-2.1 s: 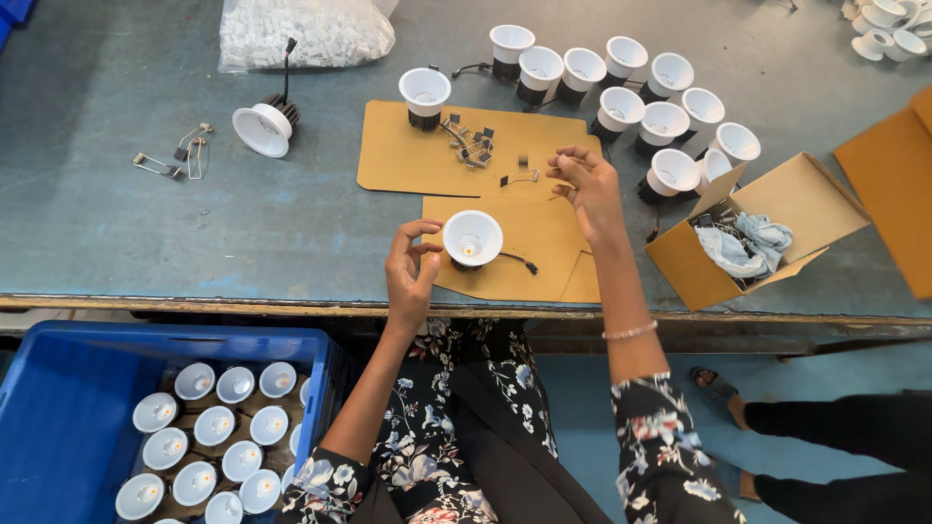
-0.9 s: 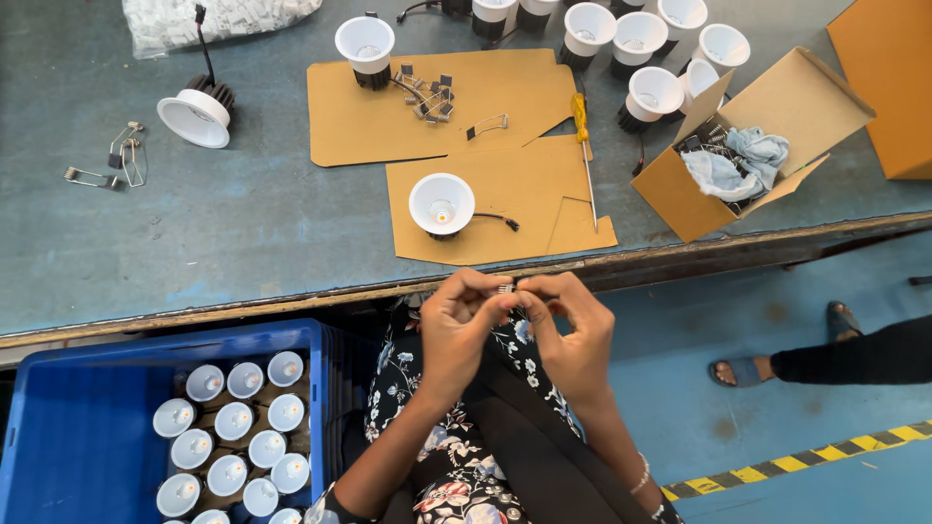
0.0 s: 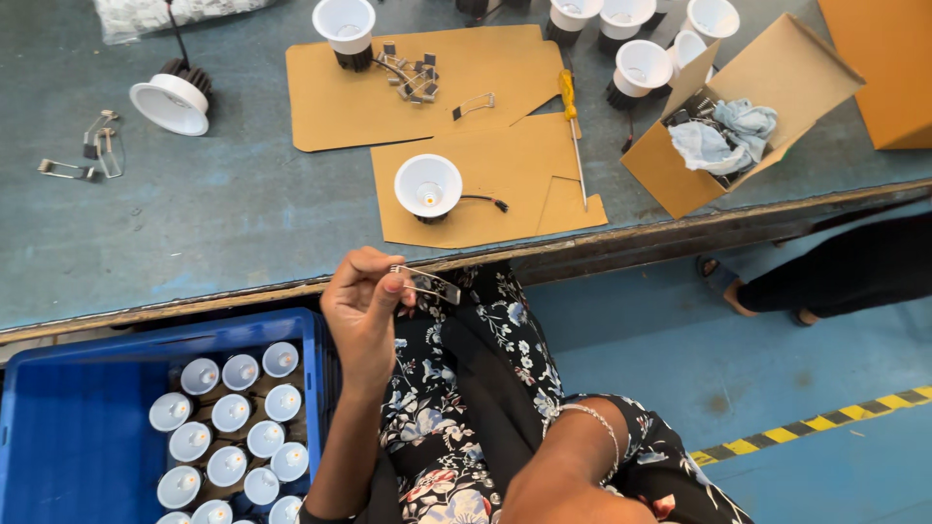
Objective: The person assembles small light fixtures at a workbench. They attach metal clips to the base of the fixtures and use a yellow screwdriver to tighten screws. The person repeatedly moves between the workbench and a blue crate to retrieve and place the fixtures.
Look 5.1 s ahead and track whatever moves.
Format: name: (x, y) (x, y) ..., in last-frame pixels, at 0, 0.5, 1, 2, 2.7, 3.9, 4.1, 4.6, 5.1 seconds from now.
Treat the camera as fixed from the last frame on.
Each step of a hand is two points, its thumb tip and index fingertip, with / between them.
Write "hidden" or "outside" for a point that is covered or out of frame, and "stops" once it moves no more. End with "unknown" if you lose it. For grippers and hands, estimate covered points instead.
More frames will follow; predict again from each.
white and black light fixture: (428, 189) (428, 189) (428, 189) (430, 191) (411, 192) (395, 185) (394, 194) (423, 222) (425, 203)
metal spring clip: (427, 284) (381, 318) (453, 286) (535, 154) (494, 138) (512, 150) stops
left hand: (396, 275)/(395, 268) (360, 310)/(359, 302) (438, 289)/(434, 274) (444, 219)/(414, 173) (427, 221)/(398, 174) (416, 206)/(371, 167) (415, 213)/(371, 179) (420, 226)/(407, 204) (434, 230)/(407, 187)
right hand: (487, 453)/(491, 424) (767, 487)/(762, 485) (476, 330)/(470, 291) (526, 180)/(521, 166) (496, 161)/(494, 153) (509, 174)/(507, 168) (512, 186)/(510, 181) (512, 187)/(508, 181) (512, 180)/(510, 172)

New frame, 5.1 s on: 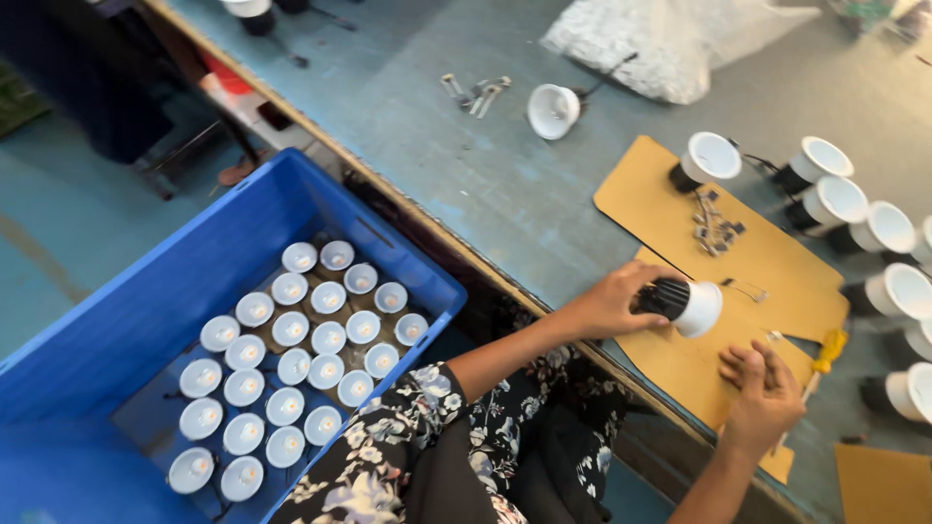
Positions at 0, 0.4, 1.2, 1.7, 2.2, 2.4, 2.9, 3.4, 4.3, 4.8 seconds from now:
white and black light fixture: (681, 304) (718, 305) (733, 335) (734, 347) (728, 346) (728, 345) (730, 353) (568, 423) (539, 447) (528, 455)
metal spring clip: (773, 338) (819, 353) (716, 341) (716, 347) (708, 355) (707, 353) hidden hidden hidden hidden
left hand: (665, 328)/(680, 281) (699, 329)/(710, 269) (700, 343)/(730, 312) (704, 343)/(735, 331) (718, 339)/(726, 334) (714, 336)/(721, 335) (714, 349)/(723, 344) (571, 423)/(575, 415) (544, 427)/(545, 424) (536, 437)/(540, 433)
right hand: (755, 355)/(756, 346) (799, 366)/(799, 356) (716, 362)/(690, 351) (717, 367)/(688, 363) (705, 366)/(684, 361) (700, 364)/(689, 360) (711, 371)/(737, 334) (559, 436)/(565, 410) (545, 438)/(542, 423) (537, 450)/(536, 448)

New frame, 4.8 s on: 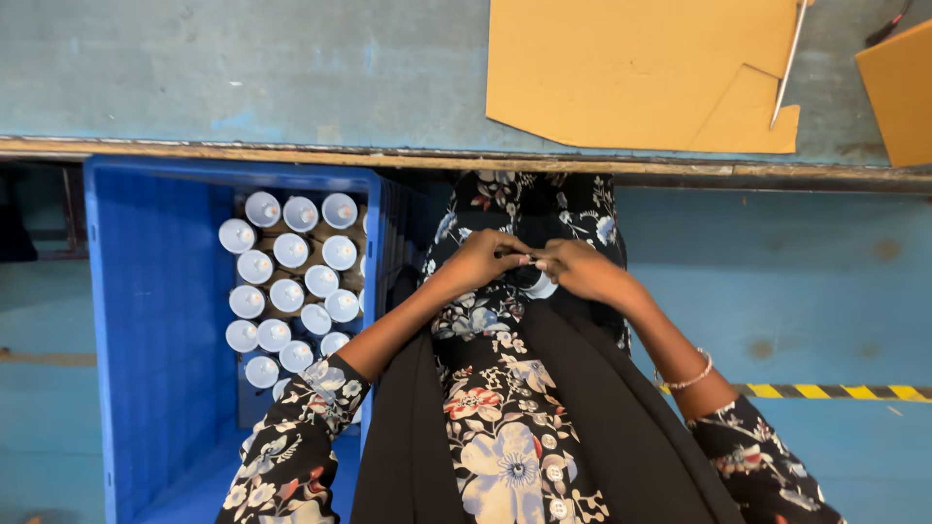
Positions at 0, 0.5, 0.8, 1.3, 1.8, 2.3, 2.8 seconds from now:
white and black light fixture: (533, 278) (522, 283) (523, 285) (524, 287) (528, 289) (539, 279) (768, 10)
left hand: (527, 261)/(531, 252) (509, 265)/(512, 258) (507, 271)/(511, 261) (505, 275)/(510, 266) (508, 271)/(513, 268) (534, 294)/(524, 261) (745, 41)/outside
right hand: (539, 268)/(539, 264) (522, 269)/(514, 260) (520, 270)/(518, 264) (518, 271)/(515, 266) (521, 277)/(517, 266) (544, 269)/(535, 256) (708, 345)/(698, 357)

